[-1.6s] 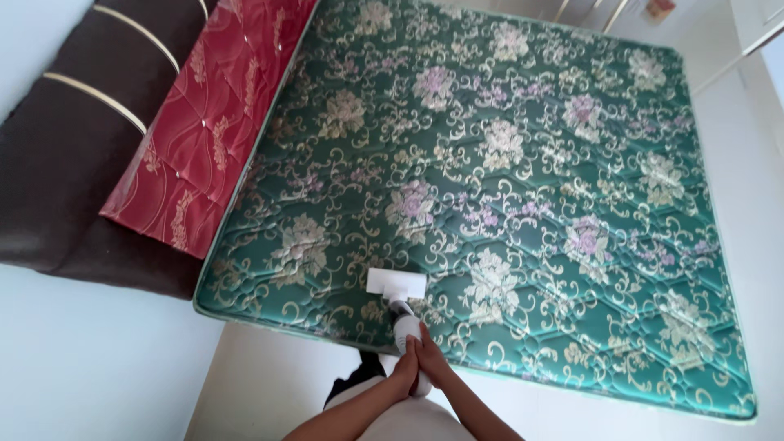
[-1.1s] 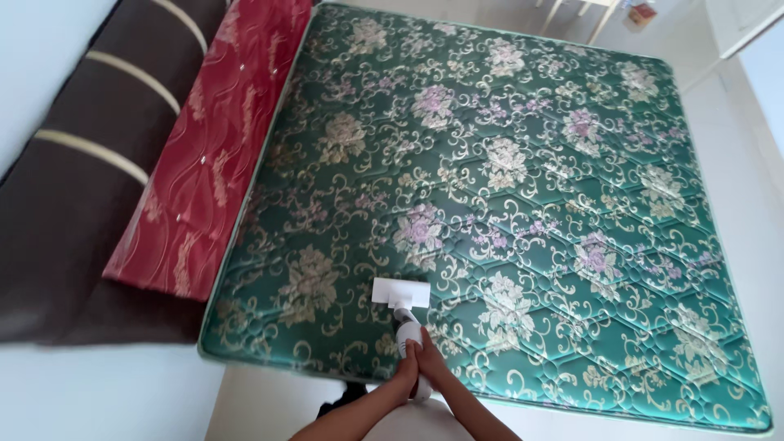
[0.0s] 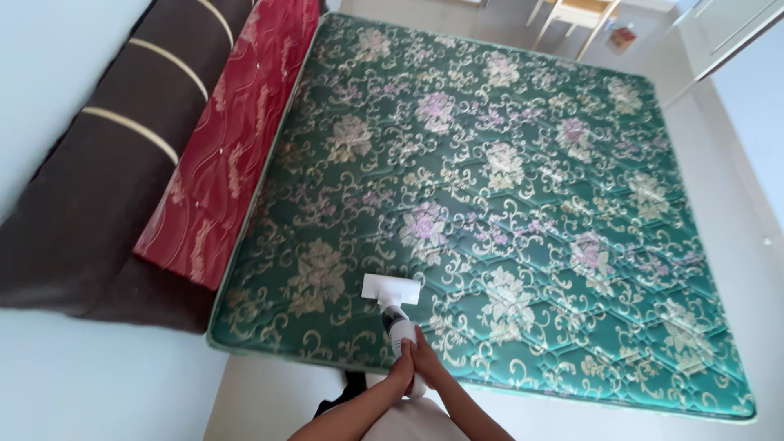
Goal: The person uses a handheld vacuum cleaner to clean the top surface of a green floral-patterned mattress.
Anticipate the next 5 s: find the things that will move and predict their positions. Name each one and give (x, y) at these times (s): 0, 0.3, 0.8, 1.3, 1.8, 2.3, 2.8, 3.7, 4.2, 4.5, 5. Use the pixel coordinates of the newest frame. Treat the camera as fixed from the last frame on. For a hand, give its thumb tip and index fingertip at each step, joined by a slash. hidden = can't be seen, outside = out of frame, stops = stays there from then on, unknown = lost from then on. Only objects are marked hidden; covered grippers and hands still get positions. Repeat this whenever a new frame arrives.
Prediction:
white handheld vacuum cleaner: (397, 321) (386, 337) (374, 303) (370, 282) (361, 315) (345, 343) (341, 315) (334, 266) (314, 335) (299, 348) (290, 301)
left hand: (405, 333)/(419, 354) (389, 351)/(404, 370) (377, 316)/(388, 334) (374, 293)/(389, 320) (365, 329)/(381, 354) (347, 360)/(364, 382) (346, 328)/(364, 354) (338, 279)/(349, 311) (320, 354)/(337, 383) (303, 371)/(323, 389) (290, 323)/(308, 340)
right hand: (405, 336)/(415, 320) (392, 355)/(401, 336) (377, 318)/(390, 305) (372, 296)/(387, 283) (365, 332)/(379, 317) (348, 366)/(362, 345) (347, 333)/(359, 318) (333, 281)/(350, 264) (319, 357)/(334, 334) (302, 373)/(317, 347) (292, 326)/(309, 304)

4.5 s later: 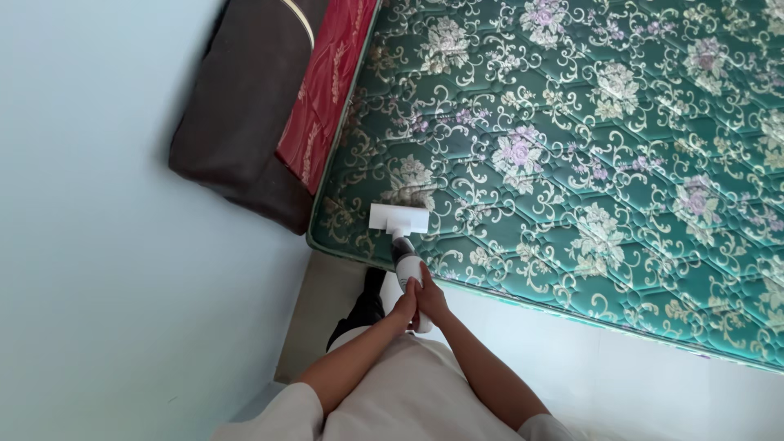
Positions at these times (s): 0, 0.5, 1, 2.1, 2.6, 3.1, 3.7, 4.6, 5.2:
white handheld vacuum cleaner: (405, 256) (395, 212) (396, 164) (429, 262) (449, 248) (457, 198) (467, 193) (499, 276) (507, 216)
left hand: (411, 277)/(424, 296) (398, 233)/(408, 251) (395, 182)/(406, 203) (438, 280)/(447, 302) (459, 266)/(466, 292) (460, 212)/(466, 240) (473, 208)/(482, 235) (511, 294)/(511, 327) (514, 230)/(517, 259)
right hand: (411, 279)/(423, 258) (399, 235)/(413, 217) (396, 185)/(411, 170) (435, 282)/(448, 262) (453, 269)/(467, 253) (457, 217)/(473, 203) (470, 209)/(484, 194) (505, 299)/(516, 282) (509, 232)/(525, 219)

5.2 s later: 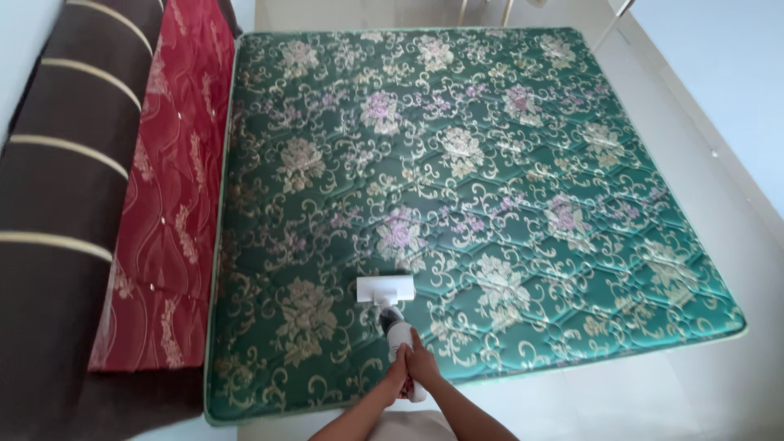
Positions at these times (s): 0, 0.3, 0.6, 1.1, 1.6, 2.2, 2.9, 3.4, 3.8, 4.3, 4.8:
white handheld vacuum cleaner: (394, 325) (393, 313) (412, 327) (458, 370) (452, 340) (442, 288) (490, 337) (503, 344) (484, 297) (482, 284) (530, 322)
left hand: (404, 338)/(420, 364) (406, 323)/(412, 358) (425, 336)/(435, 370) (475, 386)/(492, 418) (468, 355)/(485, 381) (453, 300)/(468, 330) (505, 348)/(524, 377) (520, 359)/(537, 391) (496, 308)/(505, 342) (493, 297)/(502, 328) (537, 339)/(550, 362)
right hand: (401, 341)/(413, 319) (399, 327)/(411, 306) (418, 339)/(426, 317) (470, 389)/(476, 364) (465, 357)/(471, 335) (450, 306)/(457, 285) (501, 351)/(503, 326) (516, 365)/(519, 340) (493, 314)/(500, 294) (492, 297)/(498, 278) (555, 340)/(557, 318)

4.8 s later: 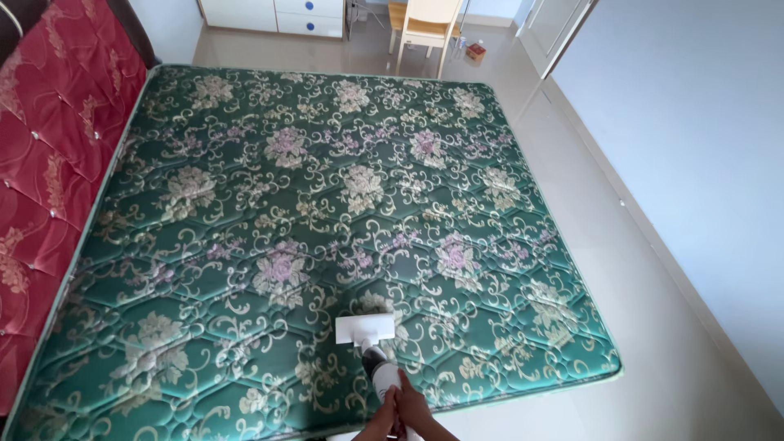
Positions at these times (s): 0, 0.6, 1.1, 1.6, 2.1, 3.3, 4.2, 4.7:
white handheld vacuum cleaner: (380, 364) (380, 353) (373, 307) (387, 328) (431, 376) (411, 304) (444, 360) (432, 329)
left hand: (393, 382)/(403, 408) (392, 371)/(402, 395) (382, 321)/(387, 353) (400, 340)/(408, 374) (450, 393)/(463, 429) (424, 314)/(429, 343) (474, 373)/(476, 385) (454, 343)/(458, 358)
right hand: (390, 383)/(400, 359) (389, 369)/(400, 345) (380, 326)/(391, 308) (395, 345)/(404, 323) (444, 397)/(449, 374) (418, 318)/(426, 298) (463, 382)/(461, 363) (451, 354)/(449, 336)

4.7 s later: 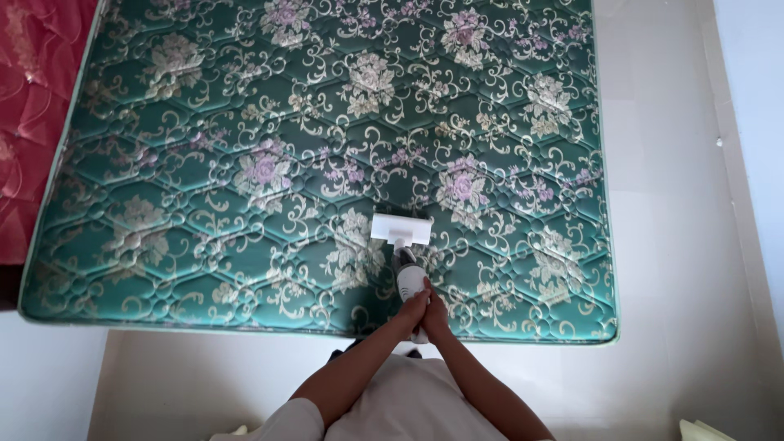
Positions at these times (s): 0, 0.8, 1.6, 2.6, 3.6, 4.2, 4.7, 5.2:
white handheld vacuum cleaner: (408, 266) (413, 226) (465, 295) (471, 222) (515, 294) (516, 264) (523, 234) (543, 274)
left hand: (427, 286)/(431, 299) (430, 243)/(436, 256) (487, 313)/(486, 322) (481, 240)/(486, 258) (533, 313)/(532, 325) (526, 281)/(524, 297) (538, 249)/(536, 264) (563, 288)/(561, 309)
right hand: (419, 297)/(425, 277) (426, 249)/(428, 231) (477, 320)/(482, 298) (478, 240)/(486, 224) (521, 319)/(529, 297) (528, 284)/(535, 265) (529, 254)/(538, 234) (551, 300)/(556, 275)

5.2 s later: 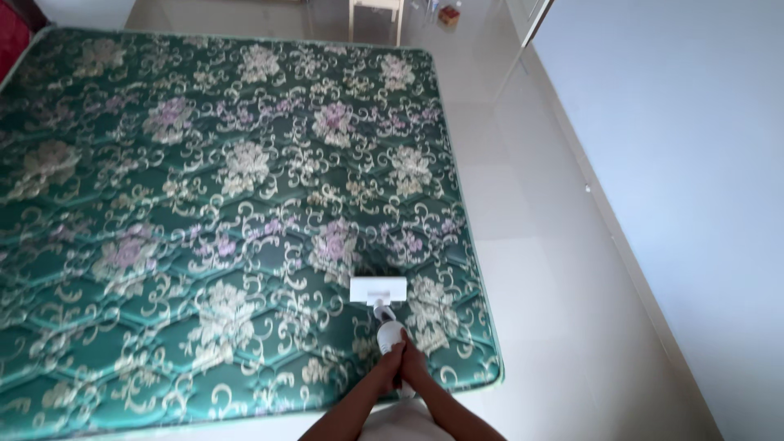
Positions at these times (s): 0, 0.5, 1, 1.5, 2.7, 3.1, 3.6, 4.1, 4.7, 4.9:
white handheld vacuum cleaner: (388, 322) (408, 352) (404, 312) (406, 293) (447, 323) (434, 289) (431, 287) (459, 308) (469, 323) (455, 312)
left hand: (406, 333)/(415, 356) (431, 364)/(437, 382) (423, 323)/(430, 344) (424, 303)/(432, 322) (470, 338)/(476, 354) (456, 303)/(463, 316) (451, 298)/(462, 314) (483, 313)/(496, 329) (494, 328)/(507, 341) (481, 316)/(494, 328)
right hand: (395, 346)/(401, 321) (419, 375)/(425, 349) (412, 335)/(420, 311) (413, 316)/(420, 293) (462, 346)/(465, 322) (448, 314)/(450, 290) (444, 311)/(447, 284) (478, 325)/(474, 303) (491, 337)/(484, 315) (480, 321)/(471, 304)

